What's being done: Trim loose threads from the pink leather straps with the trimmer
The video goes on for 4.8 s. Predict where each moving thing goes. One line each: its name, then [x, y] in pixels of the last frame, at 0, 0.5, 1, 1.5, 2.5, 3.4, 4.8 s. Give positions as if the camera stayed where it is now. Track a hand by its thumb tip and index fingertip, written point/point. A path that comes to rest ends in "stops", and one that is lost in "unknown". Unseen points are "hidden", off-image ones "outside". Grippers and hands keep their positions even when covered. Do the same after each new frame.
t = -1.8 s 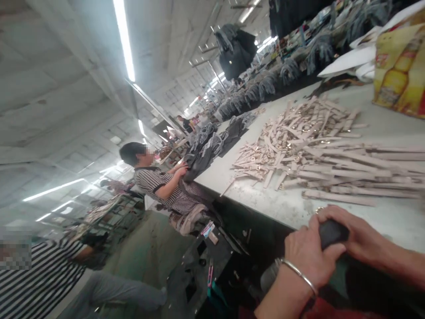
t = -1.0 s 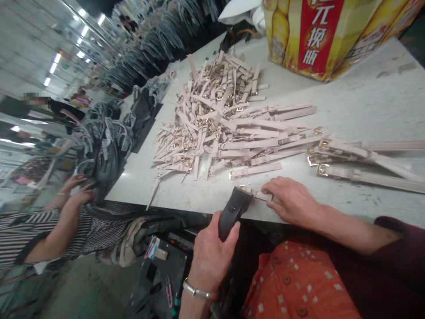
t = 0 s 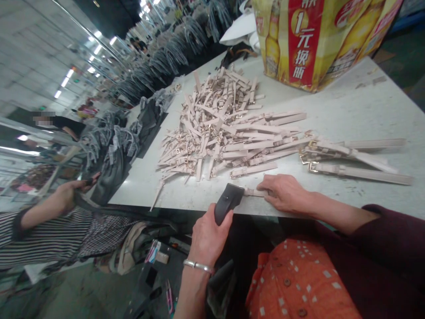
black electric trimmer: [227, 203] [226, 192] [240, 205] [242, 199] [229, 193] [235, 204] [230, 212]
pink leather strap with buckle: [253, 169] [253, 169] [253, 169] [253, 169] [253, 169] [253, 169] [248, 179]
left hand: [228, 212]/[221, 216] [230, 200]/[222, 204] [242, 217]/[234, 216] [245, 210]/[235, 211] [233, 204]/[226, 199] [237, 216]/[231, 213] [232, 224]/[228, 220]
right hand: [268, 196]/[260, 191] [266, 197]/[259, 192] [264, 197]/[260, 194] [264, 196]/[259, 193] [266, 197]/[259, 194] [278, 193]/[268, 193] [245, 186]/[245, 178]

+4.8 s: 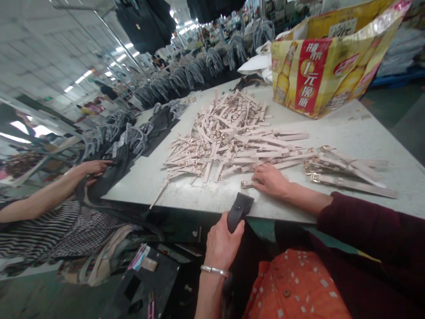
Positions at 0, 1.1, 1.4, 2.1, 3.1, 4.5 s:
black electric trimmer: [238, 212] [256, 205] [262, 201] [262, 198] [244, 194] [242, 198]
pink leather strap with buckle: [256, 183] [275, 200] [279, 198] [280, 199] [270, 198] [267, 197]
left hand: [240, 222]/[235, 220] [256, 215]/[246, 216] [263, 210]/[253, 211] [263, 208]/[252, 209] [248, 202]/[238, 205] [245, 207]/[236, 210]
right hand: [254, 189]/[253, 183] [281, 201]/[277, 199] [282, 201]/[278, 198] [283, 199]/[278, 198] [284, 200]/[278, 197] [275, 198]/[273, 198]

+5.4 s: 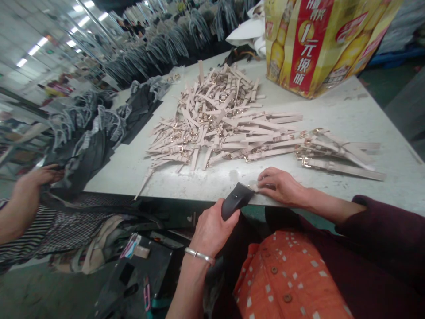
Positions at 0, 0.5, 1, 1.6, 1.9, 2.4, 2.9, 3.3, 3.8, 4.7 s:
black electric trimmer: [235, 201] [236, 201] [235, 200] [233, 198] [239, 195] [240, 201] [239, 195] [237, 202] [234, 197] [251, 197]
pink leather strap with buckle: [256, 188] [257, 187] [257, 188] [260, 188] [262, 187] [262, 186] [262, 186] [260, 186] [260, 190] [273, 188]
left hand: [236, 212]/[229, 213] [236, 212]/[229, 212] [237, 211]/[228, 211] [235, 209]/[226, 210] [240, 207]/[230, 207] [240, 213]/[230, 213] [239, 206]/[230, 206] [239, 210]/[229, 212] [236, 207]/[226, 208] [249, 209]/[239, 206]
right hand: [260, 191]/[259, 191] [258, 186]/[260, 187] [256, 184]/[258, 186] [266, 192]/[261, 188] [266, 191]/[261, 187] [266, 191]/[261, 186] [266, 190]/[261, 186] [266, 189]/[261, 186] [266, 193]/[257, 188] [275, 192]/[271, 187]

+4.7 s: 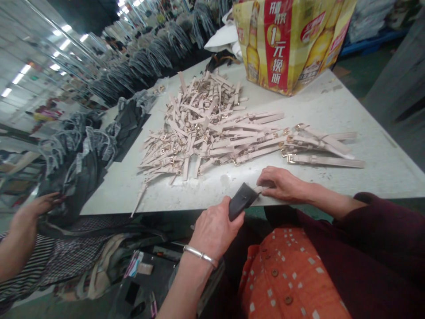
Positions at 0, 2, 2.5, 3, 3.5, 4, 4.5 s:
black electric trimmer: [241, 201] hidden hidden [228, 206] [222, 215] [224, 215] [228, 216]
small bunch of pink leather straps: [317, 147] [315, 142] outside hidden hidden hidden hidden
right hand: [265, 193]/[261, 189] [328, 152]/[315, 125] outside [221, 128]/[219, 119] [219, 147]/[217, 145] [263, 174]/[257, 166] [249, 179]/[246, 173]

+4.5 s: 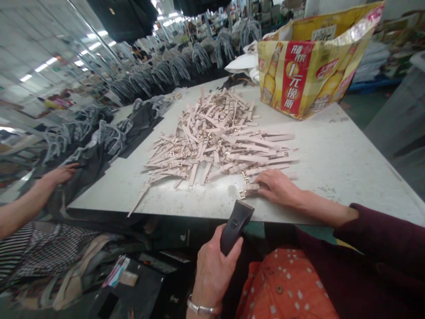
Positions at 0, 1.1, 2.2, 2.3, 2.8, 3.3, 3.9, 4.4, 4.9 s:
black electric trimmer: [235, 227] [255, 213] [250, 211] [251, 214] [254, 211] [260, 211] [252, 214] [240, 211] [239, 213]
pink leather strap with buckle: [256, 191] [277, 203] [274, 202] [274, 202] [276, 201] [279, 200] [275, 202] [268, 202] [268, 203]
left hand: [236, 239]/[231, 232] [254, 226]/[244, 225] [251, 223]/[241, 222] [251, 227]/[241, 226] [257, 223]/[246, 222] [261, 225]/[249, 223] [254, 228]/[242, 227] [240, 222]/[234, 222] [235, 223]/[233, 218]
right hand: [259, 191]/[256, 185] [276, 208]/[271, 204] [280, 206]/[275, 202] [279, 206]/[275, 202] [278, 206]/[274, 201] [280, 206]/[275, 202] [280, 206]/[274, 201] [275, 203]/[271, 201] [274, 204]/[269, 201]

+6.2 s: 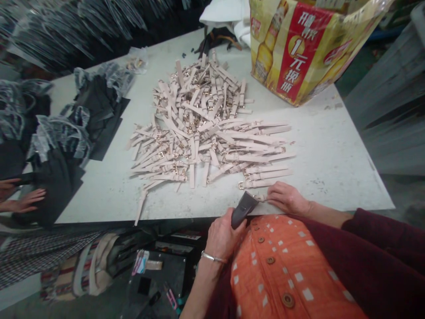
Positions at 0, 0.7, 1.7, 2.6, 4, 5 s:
pink leather strap with buckle: [264, 198] [263, 198] [262, 197] [260, 196] [254, 194] [259, 200]
right hand: [270, 201]/[268, 201] [266, 202]/[265, 200] [264, 201]/[261, 198] [266, 197]/[267, 198] [261, 208]/[260, 202] [261, 201]/[263, 201]

